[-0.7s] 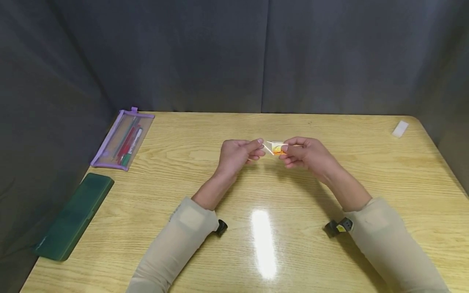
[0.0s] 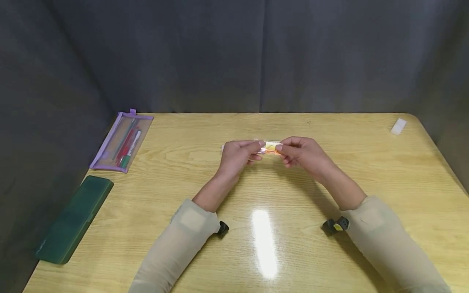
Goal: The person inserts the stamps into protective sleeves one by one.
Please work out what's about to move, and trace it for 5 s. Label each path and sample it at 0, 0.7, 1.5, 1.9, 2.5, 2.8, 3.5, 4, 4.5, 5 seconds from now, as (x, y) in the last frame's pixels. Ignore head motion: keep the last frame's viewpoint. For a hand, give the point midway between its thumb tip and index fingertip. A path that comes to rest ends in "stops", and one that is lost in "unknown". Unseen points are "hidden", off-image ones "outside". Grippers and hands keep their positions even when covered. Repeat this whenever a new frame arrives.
left hand: (263, 143) (266, 149) (264, 148) (265, 148) (267, 150) (267, 150) (267, 151) stops

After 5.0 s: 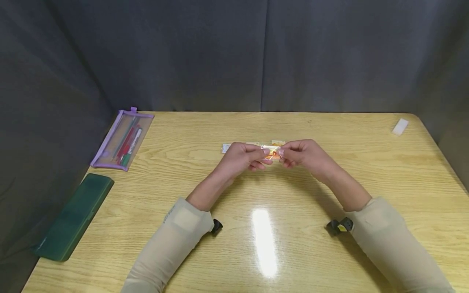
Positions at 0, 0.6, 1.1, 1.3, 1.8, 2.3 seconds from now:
orange and yellow stamp: (273, 153) (271, 149) (271, 147) (270, 145) (283, 137) (299, 136)
clear protective sleeve: (271, 153) (271, 149) (271, 147) (270, 145) (283, 137) (300, 137)
left hand: (269, 153) (269, 150) (264, 145) (263, 144) (274, 136) (288, 138)
right hand: (277, 153) (278, 148) (277, 146) (278, 146) (290, 137) (306, 137)

